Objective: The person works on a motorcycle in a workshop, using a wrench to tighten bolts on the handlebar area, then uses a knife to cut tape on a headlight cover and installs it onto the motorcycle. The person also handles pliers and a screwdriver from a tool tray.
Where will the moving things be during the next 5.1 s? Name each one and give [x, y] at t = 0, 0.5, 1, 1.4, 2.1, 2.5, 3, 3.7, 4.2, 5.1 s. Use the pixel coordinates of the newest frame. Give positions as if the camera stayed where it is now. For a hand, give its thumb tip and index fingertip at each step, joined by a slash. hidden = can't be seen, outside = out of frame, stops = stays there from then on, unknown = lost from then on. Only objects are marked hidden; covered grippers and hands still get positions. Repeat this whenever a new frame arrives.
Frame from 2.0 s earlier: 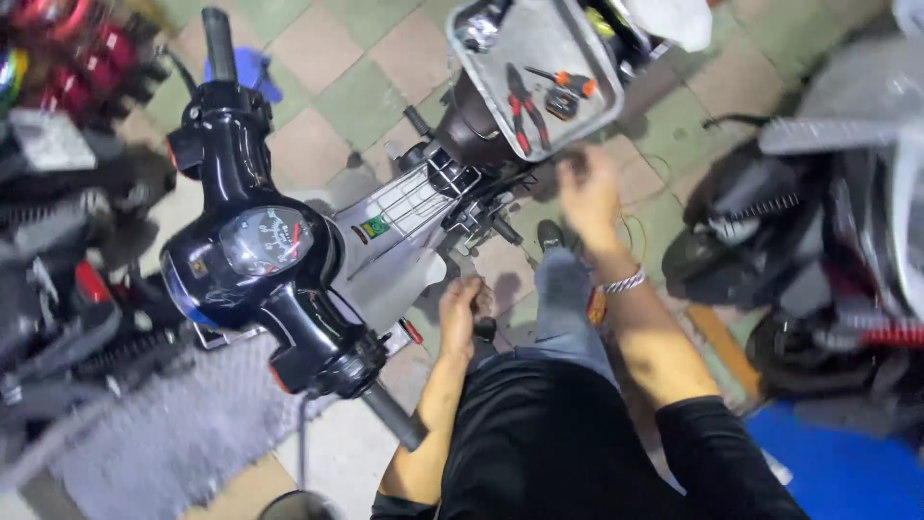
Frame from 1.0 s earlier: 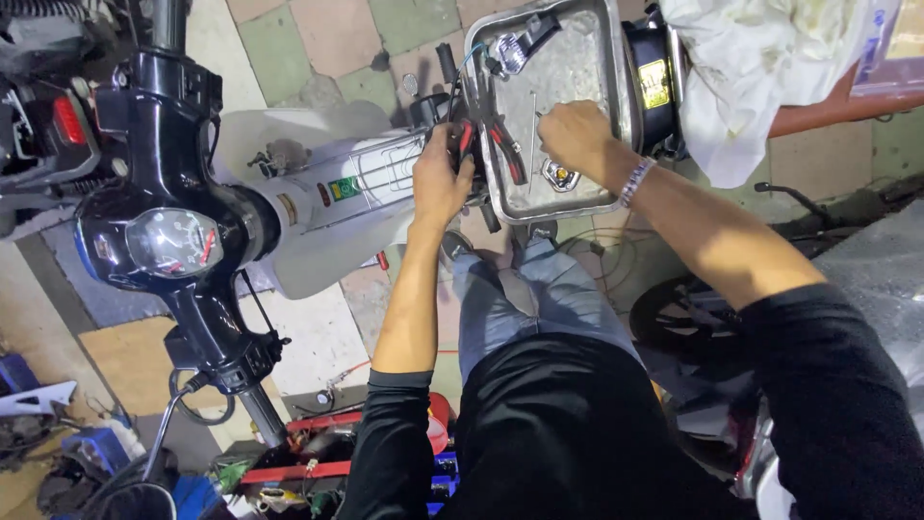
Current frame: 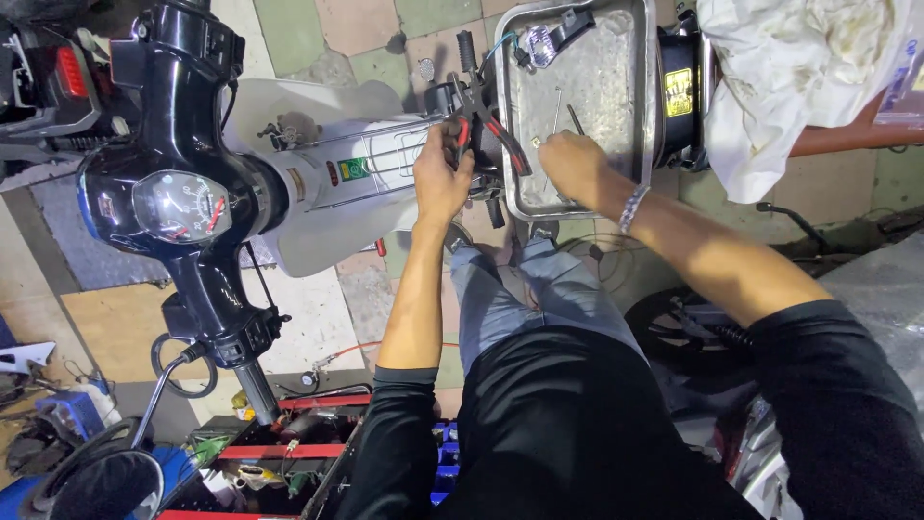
red-and-black pliers: [479, 118] [518, 96] [582, 91] stops
orange-and-black screwdriver: [577, 126] [594, 154] [597, 149] [586, 141] [595, 141] [584, 132] [580, 132] [588, 149] stops
left hand: [469, 155]/[456, 132] [503, 131]/[493, 107] [537, 143]/[550, 130] [554, 134]/[554, 126] [581, 130]/[581, 133] [546, 123]/[551, 128] [556, 127]/[559, 130] [562, 121]/[562, 127] [564, 122]/[564, 127] [571, 132]/[565, 128]
right hand: [559, 169]/[561, 172] [578, 143]/[576, 132] [626, 125]/[609, 137] [578, 170]/[580, 161] [587, 172]/[598, 172] [575, 168]/[587, 173] [576, 158]/[585, 154] [585, 152]/[590, 146] [591, 142]/[599, 143] [594, 137]/[603, 136]

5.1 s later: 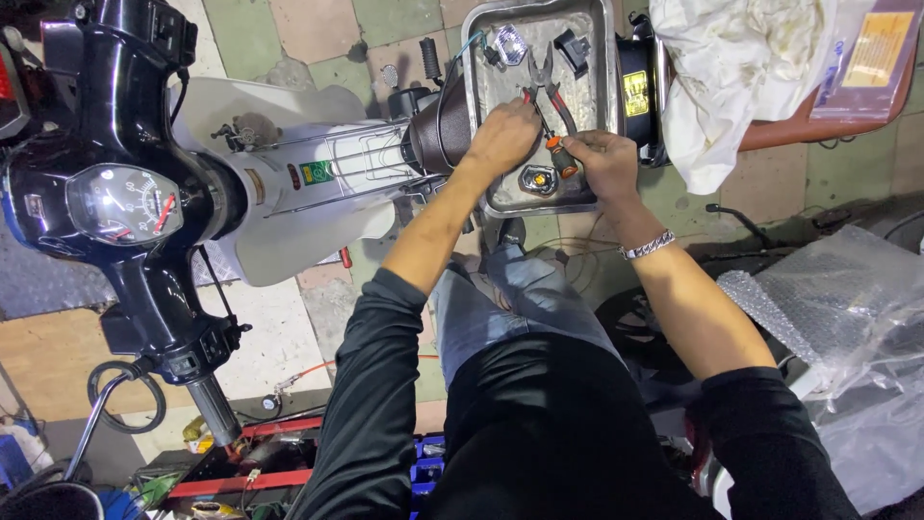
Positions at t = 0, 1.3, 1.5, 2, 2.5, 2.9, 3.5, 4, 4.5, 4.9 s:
small silver wrench: hidden hidden hidden hidden hidden hidden hidden hidden [457, 227] [418, 247]
left hand: [539, 134]/[534, 130] [464, 171]/[468, 176] [453, 195]/[458, 195] [393, 272]/[397, 278] [331, 351]/[334, 358] [356, 368]/[358, 372] [323, 405]/[325, 400] [348, 317]/[354, 314] [376, 236]/[381, 233] [377, 224]/[385, 220]
right hand: [563, 137]/[571, 136] [508, 138]/[528, 138] [517, 123]/[533, 120] [515, 168]/[521, 183] [484, 175]/[492, 180] [425, 276]/[433, 284] [342, 384]/[355, 388] [374, 286]/[379, 278] [437, 203]/[442, 199] [441, 155]/[444, 152]

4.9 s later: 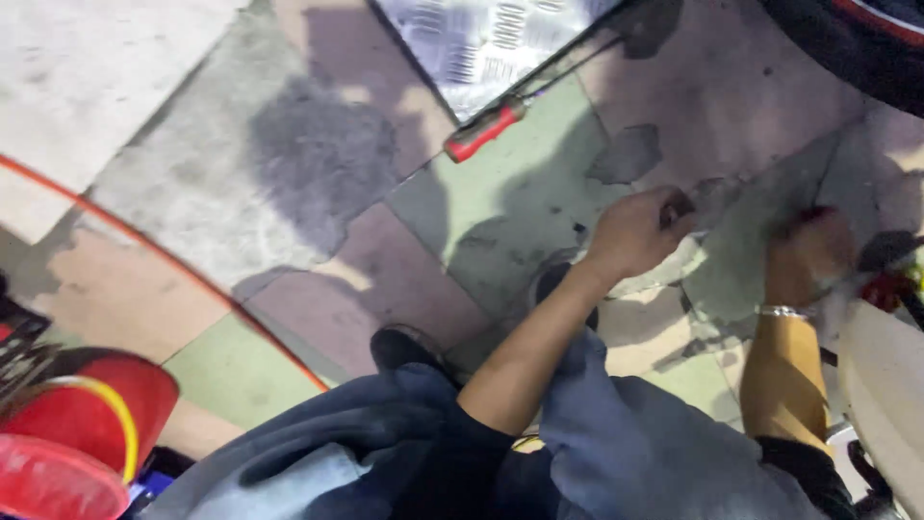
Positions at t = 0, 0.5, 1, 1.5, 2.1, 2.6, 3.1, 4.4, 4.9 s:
small silver wrench: [630, 314] [534, 248] outside hidden hidden hidden hidden hidden hidden
left hand: [696, 216]/[687, 214] [461, 215]/[465, 204] outside unknown
right hand: [789, 219]/[806, 229] [538, 253]/[565, 263] unknown

